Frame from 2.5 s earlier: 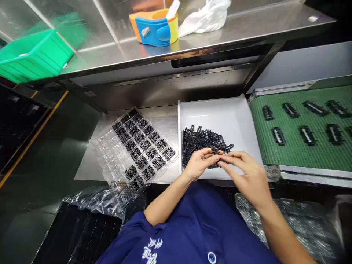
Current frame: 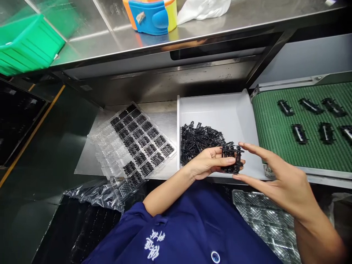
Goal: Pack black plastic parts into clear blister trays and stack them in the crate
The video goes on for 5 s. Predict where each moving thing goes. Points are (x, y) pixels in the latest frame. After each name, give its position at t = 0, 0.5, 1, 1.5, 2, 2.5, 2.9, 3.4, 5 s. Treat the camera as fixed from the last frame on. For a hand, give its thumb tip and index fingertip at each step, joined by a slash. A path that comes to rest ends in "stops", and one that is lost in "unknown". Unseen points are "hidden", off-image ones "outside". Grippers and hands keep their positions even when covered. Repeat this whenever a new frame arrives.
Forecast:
first stack of black plastic parts: (230, 158) (239, 160) (232, 153) (216, 156) (214, 153) (224, 143) (217, 144) (231, 153) (181, 157)
black plastic part: (299, 133) (299, 133) (270, 142) (220, 155) hidden hidden hidden hidden hidden
black plastic part: (285, 108) (285, 108) (285, 108) (285, 108) (285, 108) (274, 106) (228, 137) (253, 153) hidden
left hand: (237, 161)/(240, 153) (249, 162)/(253, 158) (242, 153)/(243, 152) (219, 152)/(227, 153) (220, 154)/(228, 151) (234, 141)/(236, 141) (227, 140)/(230, 139) (244, 153)/(246, 150) (183, 162)/(185, 153)
right hand: (237, 173)/(244, 143) (243, 176)/(248, 148) (284, 144)/(277, 145) (219, 166)/(217, 142) (217, 165)/(220, 135) (269, 111)/(271, 106) (235, 143)/(233, 135) (250, 165)/(258, 137) unknown

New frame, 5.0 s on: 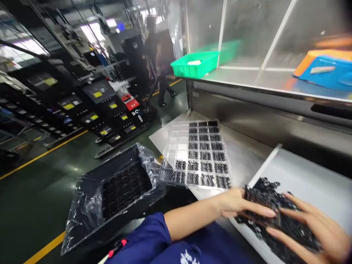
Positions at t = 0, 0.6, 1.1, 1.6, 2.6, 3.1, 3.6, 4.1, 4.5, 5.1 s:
first stack of black plastic parts: (261, 207) (229, 186) (204, 166) (183, 167) (179, 157) (181, 152) stops
second stack of black plastic parts: hidden hidden hidden hidden hidden hidden hidden outside (311, 245) (266, 212)
left hand: (276, 218)/(274, 209) (229, 183)/(241, 183) (204, 171)/(212, 163) (180, 173)/(184, 158) (166, 164)/(171, 160) unknown

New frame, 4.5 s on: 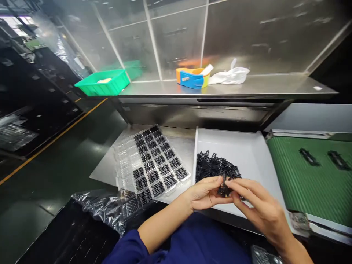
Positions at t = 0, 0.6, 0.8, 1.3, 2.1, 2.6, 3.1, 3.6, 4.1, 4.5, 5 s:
second stack of black plastic parts: (223, 187) (199, 185) (204, 184) (245, 187) (211, 185) (236, 188) (258, 181) (223, 181) (220, 177) (244, 173) (225, 176)
black plastic part: (309, 157) (309, 157) (309, 157) (300, 152) (222, 186) hidden hidden hidden hidden hidden hidden
black plastic part: (347, 189) (347, 189) (347, 189) (347, 189) (347, 189) (347, 189) (278, 195) (233, 181) hidden hidden hidden
black plastic part: (338, 160) (338, 160) (338, 160) (338, 160) (338, 160) (338, 160) (338, 160) (338, 160) (338, 160) (318, 155) (236, 176)
left hand: (222, 178)/(229, 182) (195, 183)/(205, 178) (200, 183)/(211, 178) (248, 183)/(248, 184) (215, 187)/(221, 183) (247, 187)/(248, 189) (274, 184)/(269, 185) (230, 181)/(234, 181) (228, 178)/(234, 179) (256, 172)/(254, 173) (234, 173)/(235, 171)
right hand: (240, 193)/(230, 184) (201, 197)/(204, 176) (205, 196)/(208, 175) (293, 151)/(291, 150) (217, 198)/(220, 167) (243, 193)/(243, 167) (305, 190)/(292, 188) (231, 190)/(233, 163) (225, 189)/(228, 159) (312, 151)/(317, 155) (238, 180)/(234, 172)

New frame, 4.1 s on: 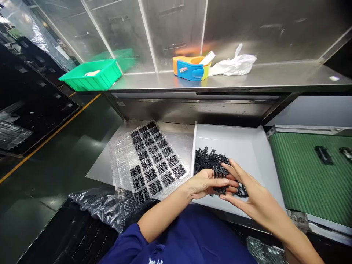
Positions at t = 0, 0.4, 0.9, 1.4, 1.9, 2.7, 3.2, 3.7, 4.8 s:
second stack of black plastic parts: (221, 180) (248, 176) (225, 179) (221, 185) (262, 186) (210, 188) (227, 192) (266, 190) (178, 188)
black plastic part: (323, 155) (325, 152) (237, 177) (230, 186) hidden hidden hidden hidden hidden
black plastic part: (347, 153) (347, 153) (347, 153) (347, 153) (342, 154) (223, 187) hidden hidden hidden
black plastic part: outside outside outside outside outside outside outside (320, 192) (183, 187)
left hand: (230, 183)/(235, 181) (260, 176)/(258, 175) (236, 176)/(237, 173) (227, 185)/(236, 182) (276, 184)/(273, 182) (217, 188)/(223, 182) (240, 194)/(241, 189) (286, 195)/(279, 190) (180, 189)/(190, 182)
right hand: (225, 193)/(229, 161) (318, 149)/(323, 153) (240, 184)/(236, 174) (227, 199)/(233, 174) (336, 148)/(341, 153) (221, 202)/(221, 180) (240, 203)/(238, 178) (339, 197)/(324, 196) (184, 199)/(181, 170)

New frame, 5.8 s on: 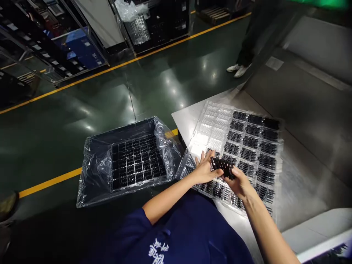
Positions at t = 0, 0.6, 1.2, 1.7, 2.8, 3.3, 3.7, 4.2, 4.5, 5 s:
second stack of black plastic parts: (223, 166) (214, 143) (218, 139) stops
left hand: (227, 171)/(215, 151) (202, 150)/(198, 145) (218, 169)/(217, 162) outside/(329, 262) outside unknown
right hand: (229, 166)/(218, 163) (213, 146)/(214, 140) (213, 156)/(221, 146) outside unknown

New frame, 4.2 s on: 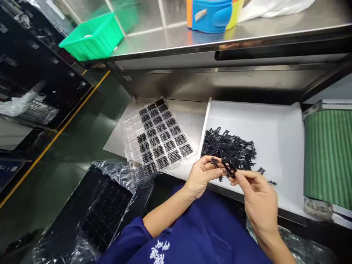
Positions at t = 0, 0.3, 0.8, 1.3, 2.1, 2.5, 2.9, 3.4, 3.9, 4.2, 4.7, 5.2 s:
third stack of black plastic parts: (217, 166) (236, 167) (235, 175) (229, 178) (226, 180) (235, 180) (239, 190) (239, 190) (230, 182) (225, 175) (232, 183) (234, 179)
black plastic part: (260, 172) (260, 172) (260, 172) (260, 172) (266, 174) (248, 190) (246, 196) hidden hidden hidden hidden hidden
black plastic part: (271, 182) (271, 182) (271, 182) (271, 182) (271, 182) (271, 182) (271, 182) (271, 182) (257, 177) (251, 176) (247, 179) (249, 181)
left hand: (226, 172)/(218, 163) (245, 174)/(235, 162) (245, 184)/(238, 175) (239, 191)/(235, 180) (233, 173)/(233, 177) (250, 193)/(249, 179) (251, 197)/(252, 192) (250, 195)/(253, 195) (240, 185)/(239, 183) (237, 180)/(234, 175) (236, 174)/(244, 178) (244, 181)/(243, 175)
right hand: (235, 174)/(233, 175) (245, 183)/(242, 178) (238, 187)/(235, 186) (231, 189)/(232, 195) (265, 177)/(265, 174) (250, 191)/(250, 195) (241, 211)/(244, 179) (237, 206)/(241, 176) (255, 168)/(260, 171) (253, 181)/(252, 174) (254, 188)/(253, 182) (244, 194)/(250, 178)

